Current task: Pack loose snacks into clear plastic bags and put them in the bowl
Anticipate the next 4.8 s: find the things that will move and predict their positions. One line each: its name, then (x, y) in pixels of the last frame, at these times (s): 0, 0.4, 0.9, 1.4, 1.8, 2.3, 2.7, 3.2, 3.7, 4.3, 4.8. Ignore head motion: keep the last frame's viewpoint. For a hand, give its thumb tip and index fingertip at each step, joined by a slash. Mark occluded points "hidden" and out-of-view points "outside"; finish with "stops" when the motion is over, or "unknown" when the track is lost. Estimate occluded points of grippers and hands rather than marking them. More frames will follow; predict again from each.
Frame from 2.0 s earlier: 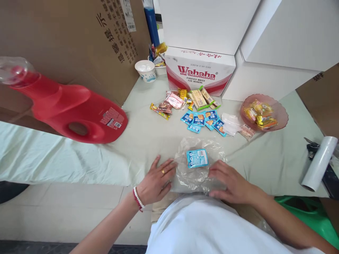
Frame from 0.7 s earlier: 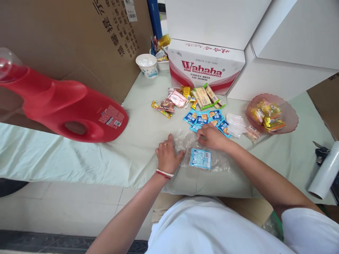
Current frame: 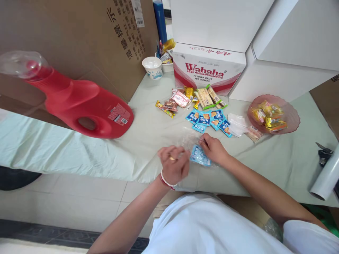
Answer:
blue snack packet: (200, 156) (201, 159) (196, 154) (204, 156) (203, 155) (205, 156) (204, 156) (196, 151) (196, 153) (245, 146) (281, 110)
clear plastic wrap: (195, 150) (196, 150) (190, 152) (205, 153) (208, 156) (211, 157) (210, 158) (196, 151) (196, 153) (246, 146) (281, 110)
left hand: (185, 155)/(188, 150) (194, 152)/(195, 151) (175, 140)/(174, 138) (200, 158)/(202, 154) (198, 158)/(202, 155) (203, 163)/(205, 156) (202, 162)/(204, 155) (200, 164)/(205, 157) (198, 156)/(193, 153) (201, 164)/(201, 154) (177, 166)/(176, 162)
right hand: (200, 142)/(201, 143) (200, 150)/(195, 150) (202, 162)/(191, 158) (207, 168)/(201, 156) (226, 162)/(222, 160) (223, 157)/(221, 156) (227, 162)/(221, 166) (207, 154)/(201, 154) (203, 158)/(197, 153) (254, 147)/(252, 140) (289, 108)/(286, 112)

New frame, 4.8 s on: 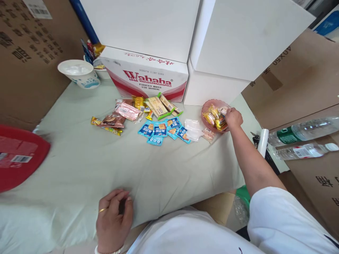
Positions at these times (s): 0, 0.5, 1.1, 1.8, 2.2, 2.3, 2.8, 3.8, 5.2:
clear plastic wrap: (193, 130) (193, 130) (192, 130) (186, 142) (166, 168) (165, 165) (161, 172) (169, 176) (160, 177)
left hand: (129, 197)/(128, 193) (131, 200)/(136, 197) (131, 200)/(136, 198) (154, 188)/(150, 179) (158, 175)/(156, 175) (155, 176)/(153, 177) (157, 177)/(158, 176) (144, 167)/(146, 169) (146, 173)/(146, 176)
right hand: (230, 109)/(229, 112) (215, 111)/(213, 111) (199, 126)/(199, 128) (190, 151)/(188, 150) (182, 175)/(177, 174) (182, 175)/(178, 175) (175, 175)/(174, 171) (197, 184)/(198, 183) (159, 165)/(156, 167)

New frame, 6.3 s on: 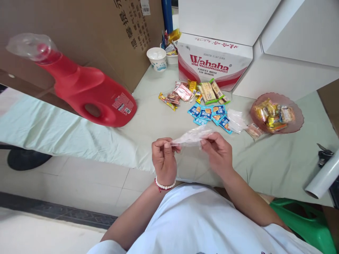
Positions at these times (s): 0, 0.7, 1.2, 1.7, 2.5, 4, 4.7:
clear plastic wrap: (192, 137) (204, 152) (205, 151) (205, 161) (210, 158) (207, 167) (210, 164)
left hand: (168, 143)/(169, 145) (199, 138)/(198, 133) (199, 133)/(195, 148) (201, 139)/(204, 157) (204, 144)/(206, 135) (204, 140)/(206, 140) (208, 139)/(204, 136)
right hand: (201, 141)/(200, 140) (210, 158)/(209, 159) (211, 160)/(213, 147) (211, 148)/(214, 136) (219, 153)/(219, 157) (206, 134)/(205, 136) (214, 133)/(213, 136)

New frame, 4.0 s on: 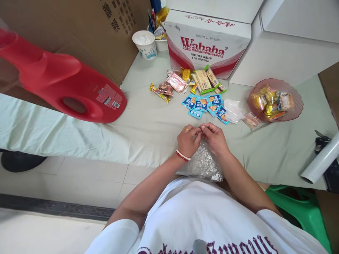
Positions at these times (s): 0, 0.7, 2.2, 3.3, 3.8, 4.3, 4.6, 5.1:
clear plastic wrap: (203, 160) (205, 156) (202, 144) (201, 136) stops
green-edged wafer packets: (202, 81) (202, 81) (202, 81) (202, 81) (209, 75) (197, 139) stops
left hand: (199, 132)/(201, 132) (203, 131)/(200, 128) (183, 133)/(186, 128) (180, 146)/(184, 132) (183, 152)/(181, 130) (182, 156)/(179, 131) (182, 156)/(180, 131) (175, 155)/(179, 133)
right hand: (201, 126)/(200, 128) (209, 125)/(208, 127) (218, 122)/(220, 123) (212, 100)/(211, 99) (212, 87)/(212, 78) (201, 146)/(195, 132) (201, 143)/(197, 130) (202, 146)/(199, 131)

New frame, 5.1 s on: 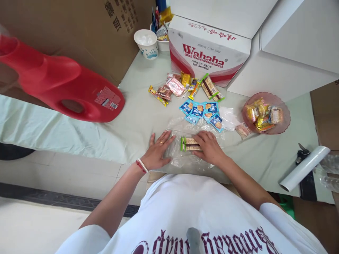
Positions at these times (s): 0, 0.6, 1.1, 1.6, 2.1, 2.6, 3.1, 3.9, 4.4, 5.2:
clear plastic wrap: (194, 144) (195, 138) (192, 137) (192, 141) (196, 142) (195, 145) (198, 141) (186, 140) (191, 142) (269, 123)
green-edged wafer packets: (192, 144) (196, 143) (197, 144) (194, 141) (194, 142) (193, 144) (197, 141) (187, 139) (191, 142) (268, 123)
left hand: (169, 158)/(175, 137) (169, 144)/(171, 146) (181, 152)/(189, 145) (188, 147)/(196, 145) (176, 145)/(183, 148) (178, 145)/(175, 142) (192, 144)/(193, 140) (188, 149)/(193, 139) (189, 144)/(186, 146) (165, 153)/(161, 149)
right hand: (195, 152)/(194, 138) (215, 147)/(211, 146) (201, 126)/(200, 116) (201, 145)/(193, 144) (202, 149)/(192, 147) (200, 151)/(192, 149) (206, 146)/(199, 143) (192, 138)/(188, 138) (188, 156)/(188, 141) (275, 123)/(279, 124)

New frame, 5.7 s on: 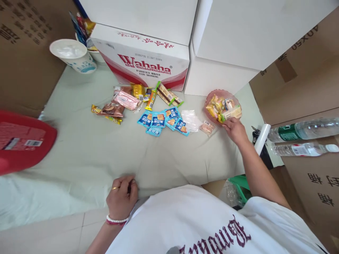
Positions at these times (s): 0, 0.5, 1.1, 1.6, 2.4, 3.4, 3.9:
clear plastic wrap: (231, 114) (239, 110) stops
green-edged wafer packets: (231, 114) (239, 110) stops
clear plastic wrap: (191, 121) (191, 121) (194, 126) (174, 147) (173, 149) (173, 143) (165, 150)
left hand: (133, 181)/(133, 178) (133, 180)/(134, 178) (143, 171)/(146, 169) (163, 151)/(162, 154) (163, 156)/(162, 155) (151, 149)/(151, 152) (156, 158)/(160, 158)
right hand: (223, 125)/(221, 124) (218, 118)/(213, 116) (192, 131)/(193, 130) (191, 143)/(192, 145) (187, 140)/(189, 143) (203, 138)/(203, 141) (185, 141)/(184, 146)

